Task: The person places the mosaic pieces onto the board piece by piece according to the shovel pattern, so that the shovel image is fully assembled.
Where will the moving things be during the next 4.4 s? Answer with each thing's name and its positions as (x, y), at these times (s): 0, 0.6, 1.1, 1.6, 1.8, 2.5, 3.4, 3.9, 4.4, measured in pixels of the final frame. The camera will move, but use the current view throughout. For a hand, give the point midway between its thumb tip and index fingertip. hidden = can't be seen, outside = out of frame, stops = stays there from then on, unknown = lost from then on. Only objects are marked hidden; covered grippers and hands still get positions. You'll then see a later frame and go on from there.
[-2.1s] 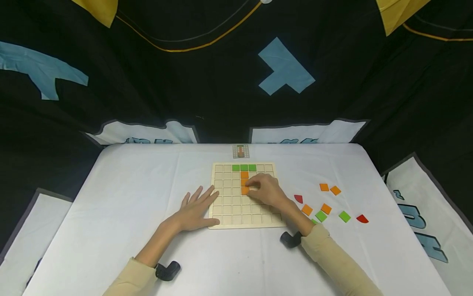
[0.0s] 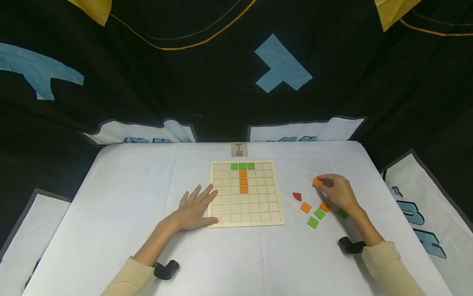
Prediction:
orange square tile: (318, 182) (295, 179) (273, 183) (251, 193) (248, 198) (244, 198) stops
right hand: (311, 182) (289, 180) (266, 182) (246, 193) (242, 197) (238, 198) (240, 196) (271, 186) (311, 182)

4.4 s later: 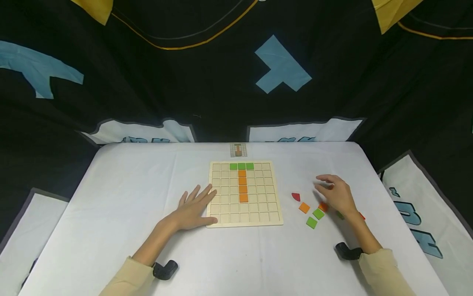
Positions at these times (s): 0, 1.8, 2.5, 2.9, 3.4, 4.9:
orange square tile: hidden (279, 185) (255, 196) stops
right hand: (310, 182) (272, 185) (249, 196) (247, 198) (246, 198) (320, 203)

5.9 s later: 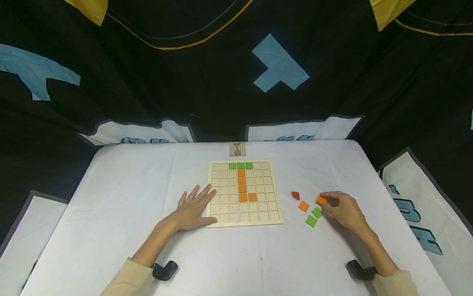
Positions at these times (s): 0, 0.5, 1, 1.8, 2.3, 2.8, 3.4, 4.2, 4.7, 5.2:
orange square tile: (321, 201) (287, 190) (250, 193) (233, 198) stops
orange square tile: (304, 206) (304, 206) (304, 206) (304, 206) (304, 206) (304, 206) (304, 206) (304, 206) (290, 202) (259, 203)
right hand: (316, 200) (281, 190) (245, 193) (229, 198) (229, 198) (235, 197) (283, 194) (298, 206) (284, 202) (254, 202)

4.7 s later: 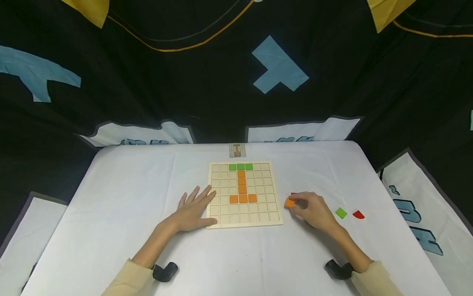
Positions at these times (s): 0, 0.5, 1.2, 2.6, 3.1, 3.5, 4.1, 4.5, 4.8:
orange square tile: (290, 203) (259, 204) (244, 207) stops
green square tile: (317, 213) (317, 213) (317, 213) (317, 213) (317, 213) (317, 213) (318, 212) (308, 206) (284, 204)
right hand: (284, 203) (254, 203) (240, 205) (265, 204) (306, 206) (310, 213) (312, 213) (302, 206) (279, 205)

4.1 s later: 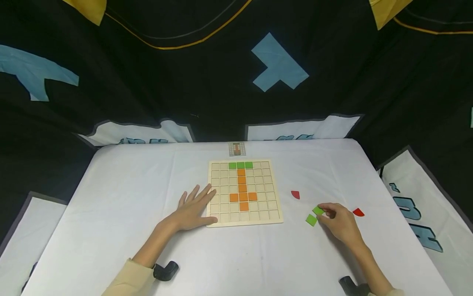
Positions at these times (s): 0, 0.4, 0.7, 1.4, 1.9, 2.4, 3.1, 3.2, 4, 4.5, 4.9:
green square tile: (319, 210) (308, 204) (284, 203) (260, 205) (254, 206) stops
green square tile: (311, 220) (311, 220) (311, 220) (311, 220) (311, 220) (311, 220) (311, 220) (311, 220) (311, 219) (296, 211) (278, 206)
right hand: (312, 211) (302, 205) (279, 203) (254, 204) (248, 206) (248, 206) (286, 208) (293, 210) (304, 219) (290, 211) (270, 206)

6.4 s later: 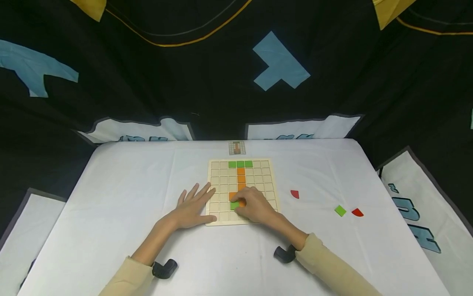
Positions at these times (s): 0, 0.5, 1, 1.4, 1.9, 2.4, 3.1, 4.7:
green square tile: (340, 210) (340, 210) (340, 210) (340, 210) (340, 210) (340, 210) (340, 210) (269, 206)
right hand: (228, 205) (227, 206) (241, 202) (267, 196) (302, 199) (322, 204) (332, 210) (260, 206)

